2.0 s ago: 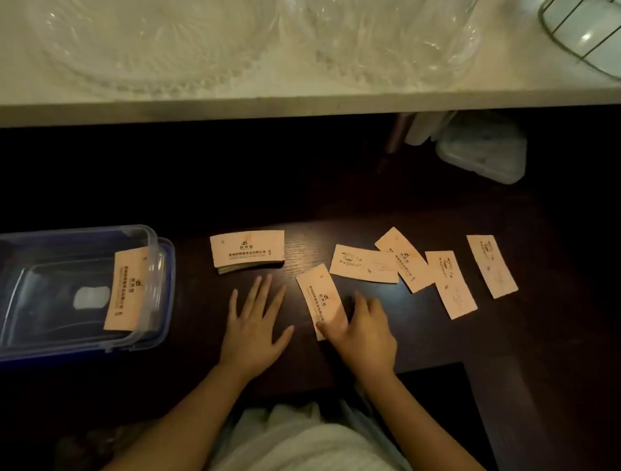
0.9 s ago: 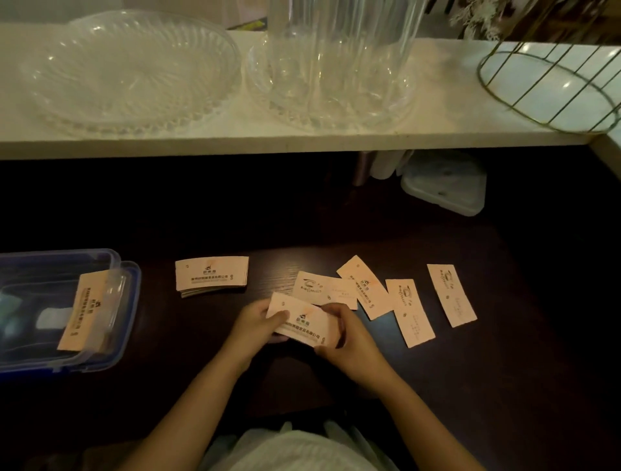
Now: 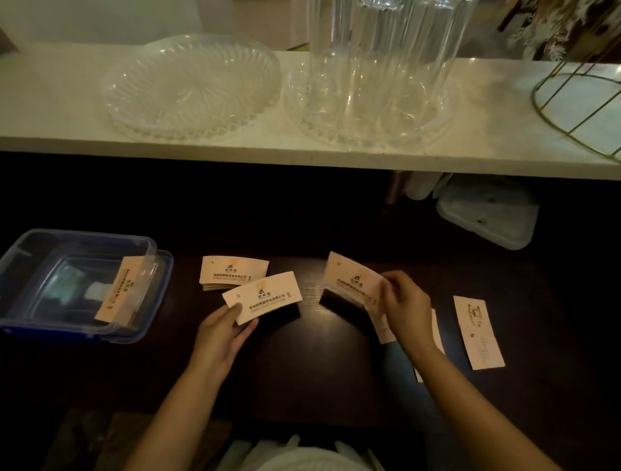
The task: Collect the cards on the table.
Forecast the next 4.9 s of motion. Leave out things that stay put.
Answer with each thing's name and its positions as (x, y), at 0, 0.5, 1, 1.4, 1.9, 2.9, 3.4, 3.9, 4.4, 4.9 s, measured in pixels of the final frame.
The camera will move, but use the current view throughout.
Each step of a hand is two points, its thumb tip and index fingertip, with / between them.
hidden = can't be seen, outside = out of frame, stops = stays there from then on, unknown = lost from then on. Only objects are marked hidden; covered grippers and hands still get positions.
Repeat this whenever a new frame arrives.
peach printed card: (263, 297) (325, 278) (299, 278) (275, 287) hidden hidden hidden hidden hidden hidden
peach printed card: (354, 282) (325, 310) (303, 304) (282, 310) (289, 309) hidden hidden hidden hidden hidden
peach printed card: (379, 323) (379, 315) (379, 307) (373, 301) (346, 287) (336, 316) (340, 314) (334, 317) hidden hidden
peach printed card: (436, 337) (436, 337) (436, 337) (436, 337) (436, 337) (436, 337) (427, 353) (428, 341) (375, 325) (338, 320)
left hand: (242, 305)/(246, 298) (308, 300)/(309, 290) (278, 303)/(280, 294) (259, 312)/(260, 304) (268, 309)/(269, 303) (309, 313)/(310, 302) (314, 311)/(315, 301) (307, 316)/(308, 305) (334, 316)/(337, 306) (306, 319)/(306, 308)
right hand: (382, 283)/(376, 283) (351, 293)/(360, 280) (382, 305)/(394, 281) (375, 330)/(387, 304) (366, 321)/(366, 289) (407, 359)/(424, 307) (440, 395)/(423, 345) (433, 381)/(426, 350) (389, 323)/(395, 322) (465, 366)/(489, 324)

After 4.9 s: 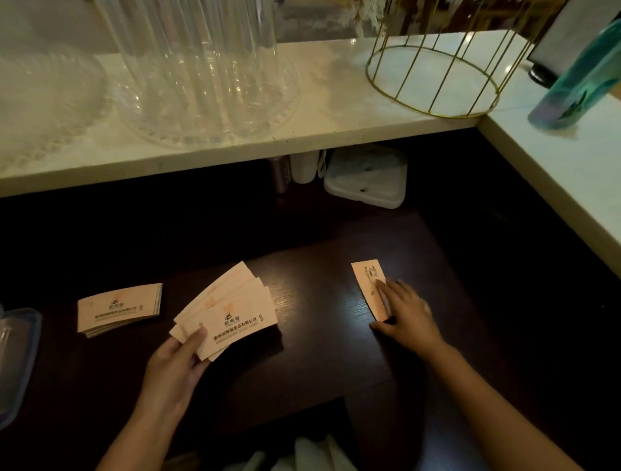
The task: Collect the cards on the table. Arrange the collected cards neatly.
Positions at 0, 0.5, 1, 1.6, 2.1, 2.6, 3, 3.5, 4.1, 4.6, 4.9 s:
peach printed card: (234, 321) (230, 303) (206, 299) hidden hidden hidden hidden hidden hidden hidden hidden
peach printed card: (373, 289) (372, 288) (355, 266) (188, 317) (118, 320) (130, 315) (136, 322) (132, 325) hidden hidden hidden
stack of peach cards: (119, 308) (119, 308) (119, 308) (119, 308) (122, 304) (124, 301) (129, 309) (123, 308) (165, 306) (176, 315) (177, 318)
left hand: (204, 331)/(204, 320) (199, 318)/(200, 307) (192, 313)/(192, 302) (149, 331)/(144, 316) (77, 321)/(80, 312) (94, 310)/(85, 300) (105, 317)/(103, 296) (111, 330)/(89, 296) (120, 303)/(128, 289) (136, 310)/(147, 297) (168, 340)/(156, 307)
right hand: (370, 322)/(382, 279) (379, 327)/(383, 303) (371, 272)/(367, 268) (218, 299)/(224, 267) (147, 301)/(148, 297) (150, 300)/(169, 283) (149, 317)/(146, 285) (158, 309)/(137, 276) (186, 323)/(182, 277) (193, 327)/(194, 284) (196, 323)/(192, 285)

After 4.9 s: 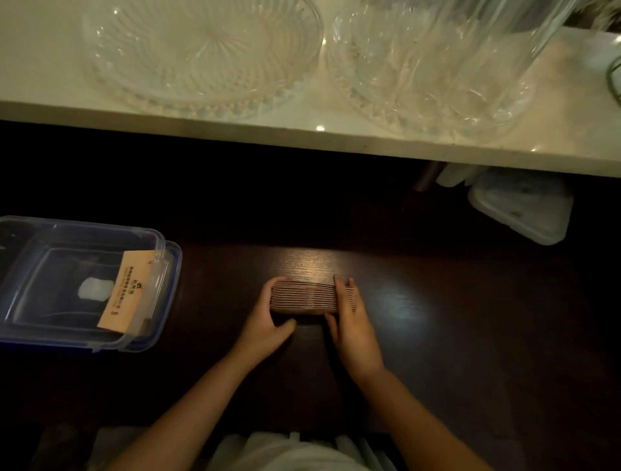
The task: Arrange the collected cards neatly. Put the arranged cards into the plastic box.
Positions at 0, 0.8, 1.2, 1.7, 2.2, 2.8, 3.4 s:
stack of peach cards: (309, 298) (303, 289) (316, 308) (251, 290) (51, 243) (86, 292) (110, 294)
left hand: (297, 318)/(293, 282) (304, 274)/(319, 238) (319, 291)/(323, 266) (242, 293)/(242, 285) (37, 240)/(40, 235) (74, 286)/(79, 288) (96, 287)/(113, 284)
right hand: (324, 309)/(333, 271) (325, 316)/(298, 306) (331, 319)/(305, 318) (252, 294)/(253, 287) (110, 230)/(108, 208) (127, 312)/(134, 296) (127, 310)/(137, 295)

